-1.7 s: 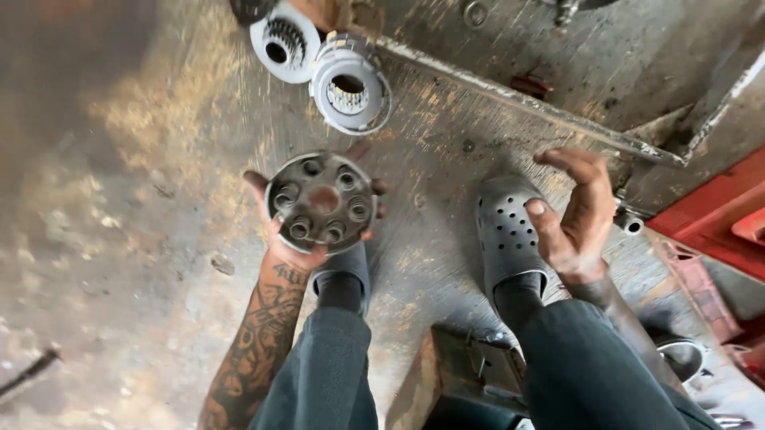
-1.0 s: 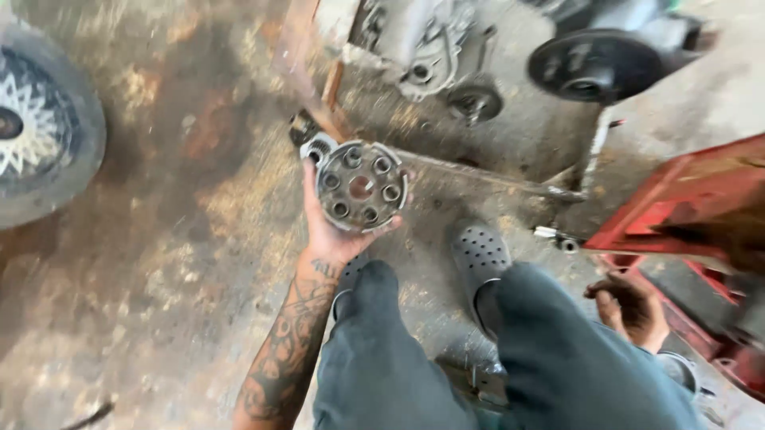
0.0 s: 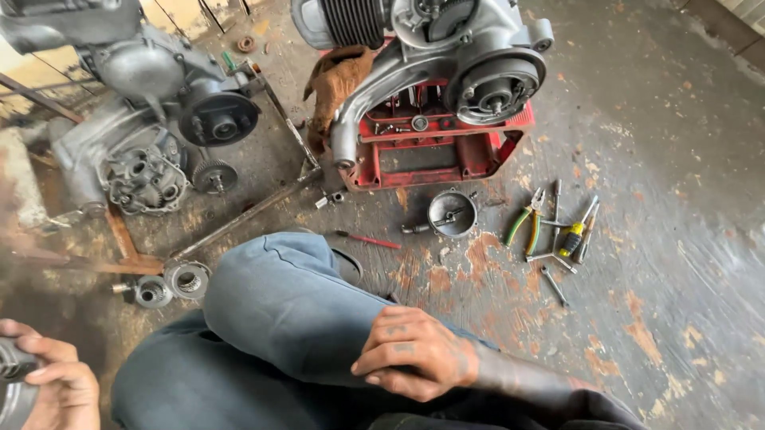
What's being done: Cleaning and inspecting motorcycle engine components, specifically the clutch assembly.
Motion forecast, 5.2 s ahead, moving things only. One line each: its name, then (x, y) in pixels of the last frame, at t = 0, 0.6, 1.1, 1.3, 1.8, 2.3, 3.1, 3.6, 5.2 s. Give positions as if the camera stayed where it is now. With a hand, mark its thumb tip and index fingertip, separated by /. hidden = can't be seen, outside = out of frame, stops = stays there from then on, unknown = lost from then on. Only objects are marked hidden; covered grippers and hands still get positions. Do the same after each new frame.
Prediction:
round metal clutch basket with six springs: (12, 380) outside (28, 381) (10, 391) outside outside outside outside outside
perforated clutch plate with central hub: (124, 289) (124, 289) (124, 289) (124, 289) (124, 289) (124, 289) (124, 289) (124, 289) (151, 323)
left hand: (3, 368)/(3, 331) outside outside/(15, 338) outside outside outside outside outside outside
right hand: (368, 378)/(359, 375) (382, 351)/(372, 345) (324, 342)/(312, 336) (328, 334)/(310, 324) (325, 347)/(311, 338) (324, 374)/(308, 364) (325, 363)/(312, 356) (330, 333)/(318, 323) (148, 314)/(138, 315)

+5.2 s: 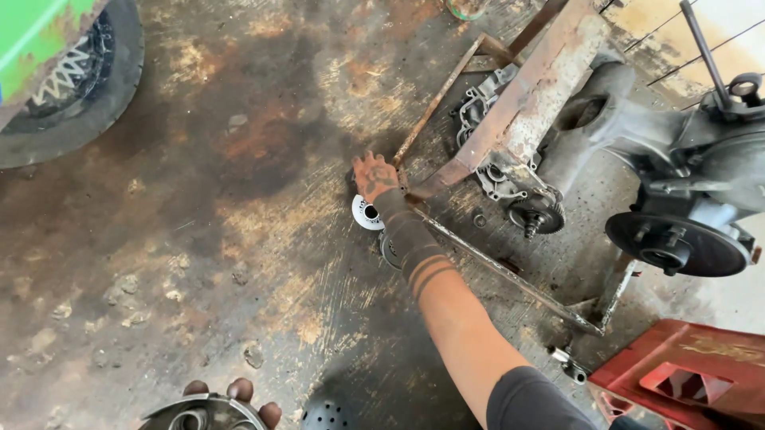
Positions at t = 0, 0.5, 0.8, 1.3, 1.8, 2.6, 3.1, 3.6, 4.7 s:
round metal clutch basket with six springs: (203, 417) outside outside outside outside outside outside outside outside
perforated clutch plate with central hub: (361, 179) (362, 232) (518, 360) outside outside outside outside outside outside
left hand: (181, 427)/(199, 381) outside/(226, 370) outside/(469, 393) outside outside outside outside outside outside
right hand: (368, 172)/(362, 160) (375, 222)/(362, 208) (509, 350)/(502, 324) outside outside outside outside outside outside

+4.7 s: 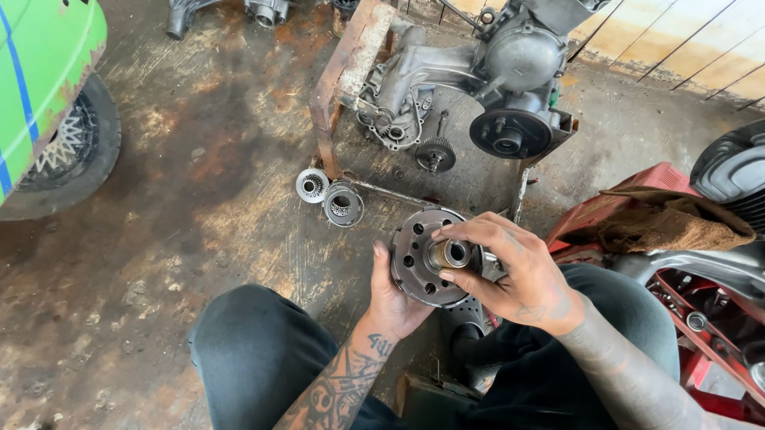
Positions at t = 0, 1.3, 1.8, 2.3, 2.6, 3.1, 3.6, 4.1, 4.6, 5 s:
round metal clutch basket with six springs: (432, 260) (438, 261) (439, 263) (418, 242) (424, 244) (432, 266) (451, 279) (457, 281) (442, 261) (445, 263)
perforated clutch plate with central hub: (436, 257) (446, 259) (446, 261) (429, 240) (440, 244) (435, 264) (460, 279) (464, 279) (451, 260) (455, 261)
left hand: (367, 240)/(432, 234) (382, 244)/(438, 235) (385, 253)/(437, 242) (364, 225)/(426, 222) (357, 225)/(427, 219) (378, 246)/(437, 237) (396, 259)/(446, 251) (409, 261)/(452, 253) (409, 256)/(443, 244) (422, 263)/(453, 249)
right hand: (443, 271)/(445, 231) (456, 273)/(452, 237) (452, 279)/(456, 248) (431, 255)/(437, 221) (450, 255)/(443, 212) (505, 256)/(485, 223) (467, 311)/(457, 247) (461, 296)/(451, 258) (427, 306)/(444, 241) (429, 308)/(452, 248)

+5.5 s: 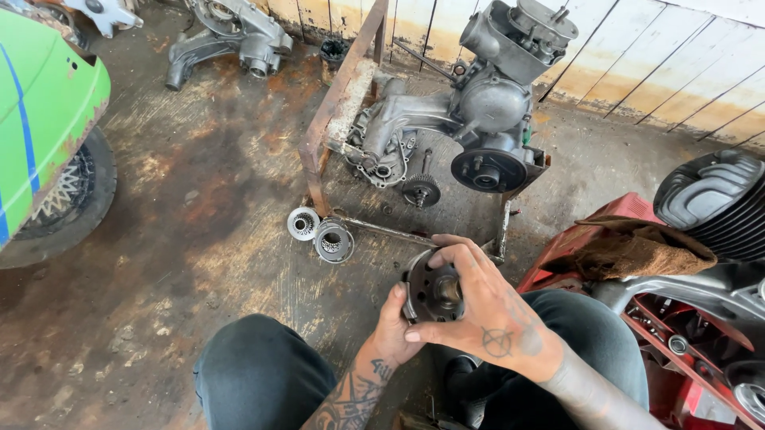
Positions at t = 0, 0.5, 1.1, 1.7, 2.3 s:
round metal clutch basket with six springs: (433, 289) (428, 296) (416, 301) (424, 303) (416, 298)
perforated clutch plate with central hub: (439, 288) (431, 294) (417, 300) (425, 303) (416, 296)
left hand: (400, 285)/(437, 275) (377, 285)/(425, 272) (360, 287)/(416, 264) (348, 292)/(412, 257) (341, 286)/(424, 254)
right hand: (415, 341)/(434, 267) (459, 322)/(468, 222) (490, 266)/(492, 216) (486, 283)/(476, 262) (564, 245)/(565, 224)

